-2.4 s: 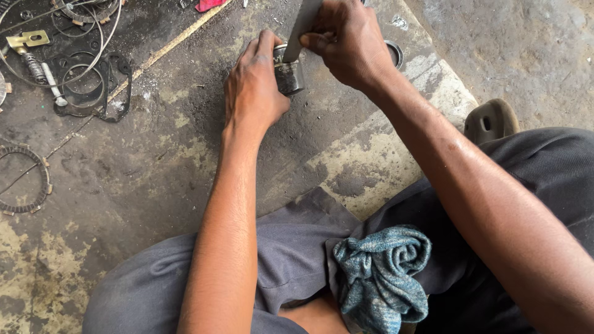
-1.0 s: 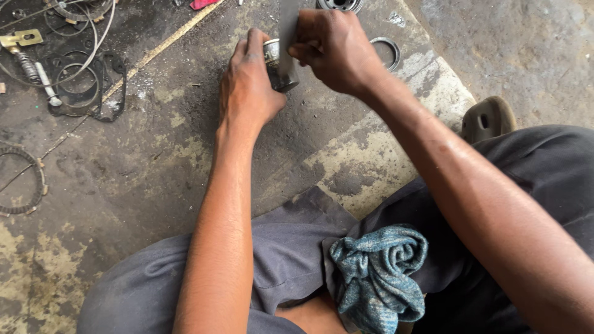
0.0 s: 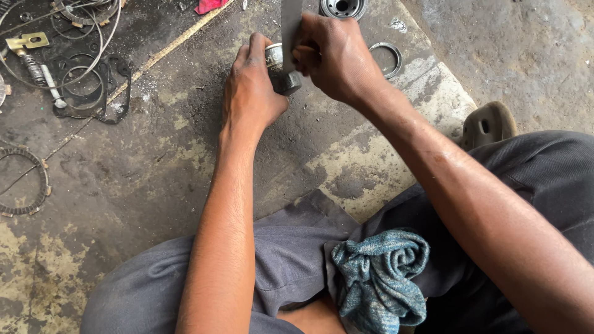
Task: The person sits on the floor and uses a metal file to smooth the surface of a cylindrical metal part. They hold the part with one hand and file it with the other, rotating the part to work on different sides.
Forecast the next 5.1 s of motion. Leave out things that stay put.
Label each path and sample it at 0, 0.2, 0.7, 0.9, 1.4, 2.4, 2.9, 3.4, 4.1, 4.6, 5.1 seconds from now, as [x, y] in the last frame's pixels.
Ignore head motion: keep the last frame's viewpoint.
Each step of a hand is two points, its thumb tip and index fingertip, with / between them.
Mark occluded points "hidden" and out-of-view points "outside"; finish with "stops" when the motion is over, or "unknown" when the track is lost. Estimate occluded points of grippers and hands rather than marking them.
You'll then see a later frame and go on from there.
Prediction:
flat serrated metal file blade: [291, 32] [292, 32] [290, 42] [295, 30] [305, 37] [295, 37] [296, 37] [307, 19] [303, 35] [307, 21] [302, 32]
right hand: [301, 45]/[301, 48] [299, 45]/[299, 41] [300, 64]/[298, 56] [301, 46]/[296, 42] [309, 58]/[308, 52] [301, 56]/[300, 51] [303, 64]/[301, 56] [311, 29]/[311, 24] [308, 53]/[308, 49] [311, 39]/[308, 31] [301, 60]/[300, 52]

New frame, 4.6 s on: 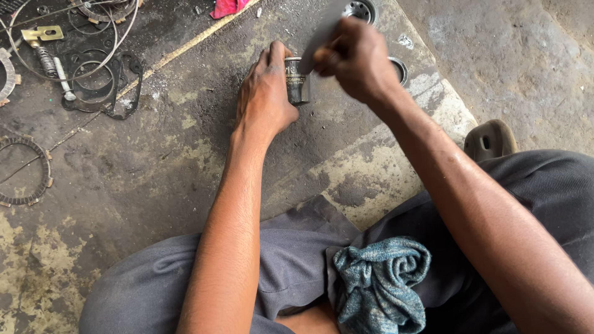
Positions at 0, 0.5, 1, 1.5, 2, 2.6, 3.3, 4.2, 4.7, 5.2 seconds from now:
flat serrated metal file blade: [322, 32] [317, 42] [318, 44] [318, 46] [334, 21] [317, 40] [311, 43] [317, 37] [309, 44] [309, 44]
left hand: [288, 107]/[284, 56] [287, 109]/[280, 56] [285, 108]/[276, 55] [290, 104]/[276, 54] [295, 107]/[293, 50] [293, 103]/[296, 56] [291, 104]/[293, 51] [291, 104]/[287, 53] stops
right hand: [325, 49]/[322, 42] [314, 68]/[313, 61] [316, 66]/[312, 58] [316, 72]/[315, 71] [328, 36]/[325, 27] [318, 59]/[319, 60] [315, 61]/[315, 57] [319, 53]/[317, 53] [313, 60]/[310, 58] [313, 62]/[310, 58]

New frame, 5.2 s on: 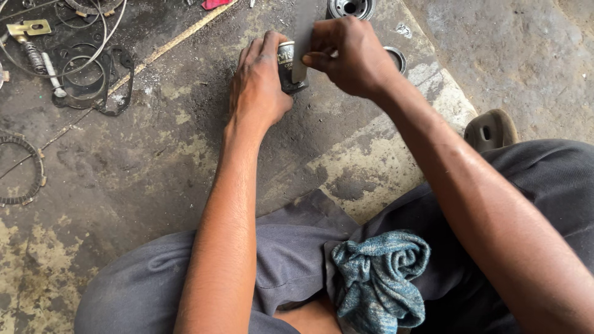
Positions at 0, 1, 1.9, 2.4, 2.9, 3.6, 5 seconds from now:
flat serrated metal file blade: [303, 35] [307, 29] [329, 29] [332, 25] [334, 25] [318, 20] [338, 25]
left hand: [285, 99]/[281, 45] [287, 99]/[276, 39] [288, 96]/[263, 42] [290, 94]/[262, 41] [290, 94]/[262, 44] [287, 99]/[292, 42] [286, 96]/[279, 46]
right hand: [308, 54]/[305, 50] [309, 54]/[309, 52] [322, 53]/[323, 54] [318, 53]/[321, 61] [326, 48]/[324, 53] [318, 38]/[318, 31] [326, 44]/[324, 48]

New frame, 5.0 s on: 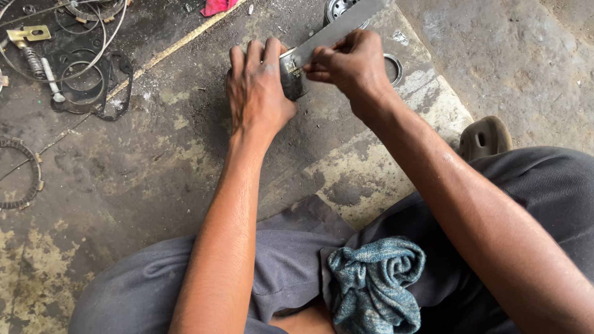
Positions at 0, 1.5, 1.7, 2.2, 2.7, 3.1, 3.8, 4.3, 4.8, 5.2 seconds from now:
flat serrated metal file blade: [334, 31] [304, 41] [314, 31] [313, 33] [312, 37] [318, 34] [308, 45] [312, 43] [316, 30] [309, 44]
right hand: [322, 49]/[320, 54] [312, 63]/[313, 61] [314, 52]/[313, 55] [307, 53]/[307, 54] [303, 61]/[303, 55] [303, 57]/[308, 51] [310, 75]/[308, 68] [312, 71]/[312, 63] [308, 58]/[308, 54] [312, 79]/[314, 70]

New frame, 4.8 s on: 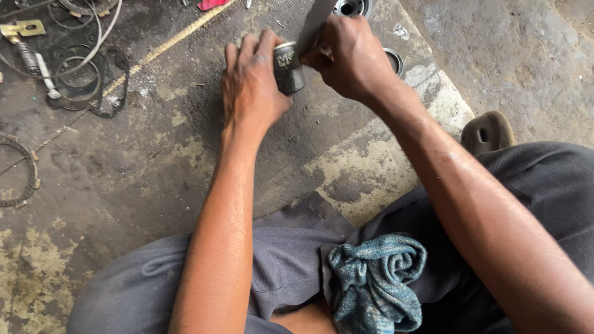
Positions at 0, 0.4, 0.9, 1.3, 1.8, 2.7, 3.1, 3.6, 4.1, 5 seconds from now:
flat serrated metal file blade: [315, 23] [308, 38] [306, 36] [309, 30] [308, 30] [309, 35] [308, 30] [305, 37] [308, 34] [311, 30]
right hand: [307, 52]/[306, 48] [311, 74]/[313, 65] [306, 65]/[306, 56] [307, 53]/[311, 46] [306, 54]/[308, 44] [308, 64]/[309, 55] [306, 54]/[310, 44] [305, 63]/[305, 54] [308, 61]/[308, 54] [308, 56]/[313, 44]

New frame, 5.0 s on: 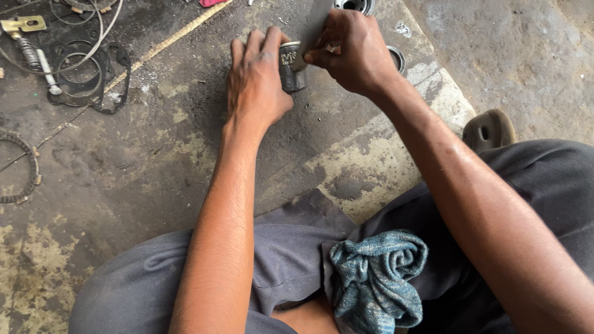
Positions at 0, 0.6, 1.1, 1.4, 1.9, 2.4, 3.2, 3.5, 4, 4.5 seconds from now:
flat serrated metal file blade: [313, 28] [312, 31] [313, 38] [311, 35] [313, 33] [311, 33] [303, 36] [297, 38] [300, 37] [314, 22]
left hand: [285, 94]/[282, 42] [280, 95]/[280, 42] [280, 97]/[274, 44] [281, 96]/[276, 41] [280, 97]/[276, 41] [280, 96]/[274, 42] [281, 97]/[273, 42] [278, 94]/[267, 39] [281, 98]/[270, 42] [288, 91]/[283, 41]
right hand: [311, 54]/[315, 41] [308, 56]/[315, 47] [309, 66]/[307, 61] [309, 64]/[312, 54] [314, 59]/[314, 54] [311, 60]/[311, 53] [308, 61]/[306, 52] [309, 65]/[309, 56] [306, 55]/[302, 52] [311, 40]/[312, 32]

